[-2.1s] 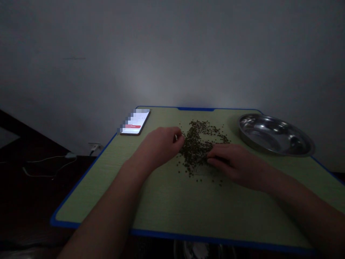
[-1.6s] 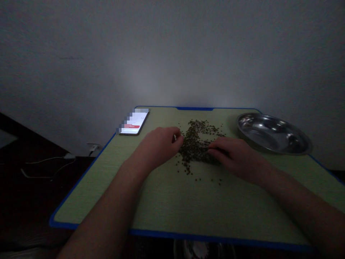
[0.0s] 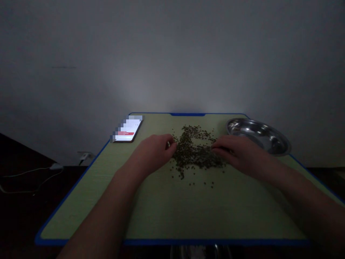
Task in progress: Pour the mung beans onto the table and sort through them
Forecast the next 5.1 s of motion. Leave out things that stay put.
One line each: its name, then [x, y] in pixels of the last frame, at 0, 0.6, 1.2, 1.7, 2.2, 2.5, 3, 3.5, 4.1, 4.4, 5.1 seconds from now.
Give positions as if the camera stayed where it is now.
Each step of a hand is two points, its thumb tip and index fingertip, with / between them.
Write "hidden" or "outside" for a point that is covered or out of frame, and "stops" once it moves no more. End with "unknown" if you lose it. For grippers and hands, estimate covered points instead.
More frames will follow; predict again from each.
clear plastic protractor: [208, 151] [206, 167] [215, 167] [220, 158] [216, 162] [211, 164] [207, 171] [204, 183] [228, 182] [218, 187] [208, 185]
left hand: [175, 145]/[172, 150] [175, 145]/[172, 149] [176, 145]/[173, 150] [176, 146]/[172, 150] [176, 146]/[172, 150] [176, 147]/[173, 151] [176, 146]/[173, 150] [175, 147]/[172, 151] [175, 147]/[173, 151] [174, 146]/[172, 150] [163, 143]/[177, 139]
right hand: [214, 151]/[212, 154] [215, 173]/[205, 168] [224, 170]/[213, 169] [224, 157]/[221, 162] [217, 159]/[217, 165] [213, 161]/[212, 166] [208, 165]/[205, 170] [203, 174]/[200, 179] [225, 172]/[224, 178] [214, 177]/[214, 182] [207, 177]/[207, 183]

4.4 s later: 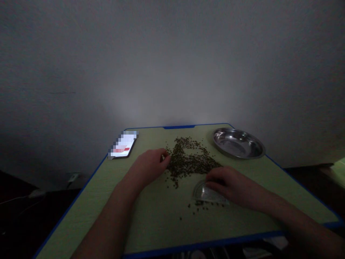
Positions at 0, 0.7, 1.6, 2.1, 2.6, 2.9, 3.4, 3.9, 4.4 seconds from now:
clear plastic protractor: [210, 193] [201, 192] [195, 209] [184, 214] [197, 215] [215, 200] [231, 205] [216, 209] [212, 209]
left hand: [168, 158]/[166, 162] [158, 156]/[170, 151] [161, 151]/[169, 148] [161, 150]/[168, 148] [163, 151]/[169, 150] [164, 151]/[170, 150] [166, 151]/[171, 152] [169, 151]/[172, 154] [172, 151]/[172, 155]
right hand: [206, 183]/[206, 189] [199, 183]/[200, 190] [192, 198]/[192, 203] [182, 205]/[178, 209] [195, 203]/[192, 209] [211, 188]/[214, 195] [230, 194]/[239, 206] [215, 200]/[222, 210] [211, 199]/[217, 208]

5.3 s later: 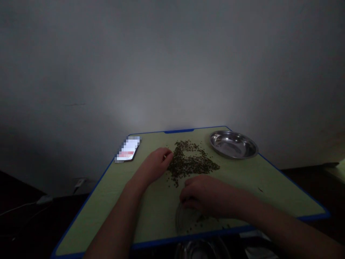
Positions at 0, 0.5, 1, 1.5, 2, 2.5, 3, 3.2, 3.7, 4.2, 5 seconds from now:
clear plastic protractor: [188, 216] [198, 214] [219, 203] [216, 208] [209, 209] [204, 212] [204, 215] [204, 218] [204, 218] [205, 221] [217, 164]
left hand: [173, 154]/[173, 158] [173, 155]/[173, 160] [173, 156]/[173, 160] [173, 157]/[174, 161] [174, 158]/[173, 162] [175, 159]/[174, 163] [176, 160]/[174, 164] [176, 160]/[174, 164] [176, 160]/[175, 164] [177, 161]/[175, 165] [173, 158]/[172, 162]
right hand: [186, 205]/[186, 208] [196, 204]/[196, 209] [215, 194]/[217, 201] [216, 200]/[221, 210] [208, 201]/[214, 210] [201, 203]/[203, 208] [199, 208]/[200, 212] [199, 210]/[201, 214] [201, 211]/[202, 216] [200, 212]/[202, 218] [213, 159]/[214, 163]

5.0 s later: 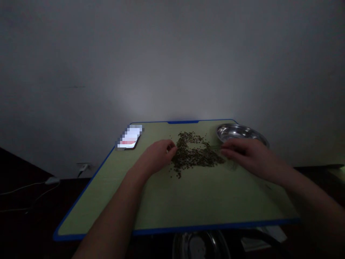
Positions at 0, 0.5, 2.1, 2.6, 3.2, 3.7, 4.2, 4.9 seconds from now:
clear plastic protractor: [224, 157] [193, 144] hidden hidden [154, 163] [157, 177] [166, 185] [183, 186]
pile of mung beans: [194, 154] [194, 154] hidden hidden [182, 159] [184, 142] [185, 143] [185, 146]
left hand: [176, 148]/[175, 152] [169, 146]/[168, 149] [150, 139]/[151, 143] [149, 139]/[151, 143] [149, 138]/[151, 142] [148, 136]/[150, 141] [153, 139]/[155, 143] [158, 140]/[159, 144]
right hand: [221, 151]/[220, 156] [195, 142]/[192, 145] unknown

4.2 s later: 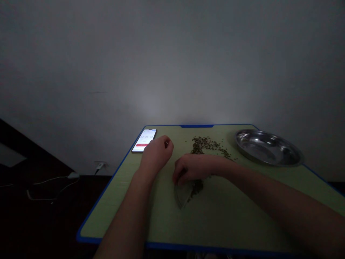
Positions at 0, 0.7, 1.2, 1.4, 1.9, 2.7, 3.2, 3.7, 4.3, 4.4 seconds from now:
clear plastic protractor: [183, 193] [201, 196] [210, 195] [210, 187] [223, 180] [235, 180] [245, 191] [245, 183] [247, 185] [243, 185]
pile of mung beans: [203, 149] [202, 153] [202, 156] [211, 160] stops
left hand: [169, 143]/[170, 147] [174, 144]/[175, 148] [178, 145]/[179, 148] [179, 147]/[180, 150] [181, 149]/[181, 152] [182, 149]/[183, 153] [184, 149]/[184, 153] stops
right hand: [181, 185]/[174, 188] [198, 187]/[192, 190] [207, 186]/[202, 188] [210, 179]/[206, 181] [227, 177]/[226, 180] [237, 183]/[233, 186] [255, 190]/[246, 191] [255, 183]/[246, 182] [256, 184]/[249, 184] [255, 185]/[245, 184]

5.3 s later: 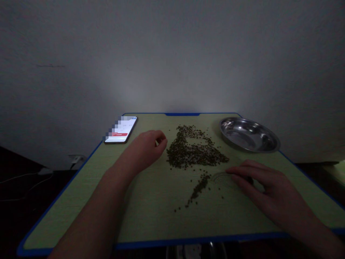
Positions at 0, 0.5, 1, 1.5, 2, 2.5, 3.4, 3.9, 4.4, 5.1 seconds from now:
clear plastic protractor: [225, 177] [231, 174] [226, 173] [216, 168] [214, 168] [215, 166] [210, 170] stops
right hand: [232, 176]/[224, 175] [239, 172]/[231, 171] [236, 169]/[229, 170] [223, 164]/[215, 165] [223, 166]/[216, 168] [225, 164]/[217, 164] [219, 166]/[212, 168] [219, 164]/[214, 167] [216, 165]/[211, 167] [216, 165]/[211, 168]

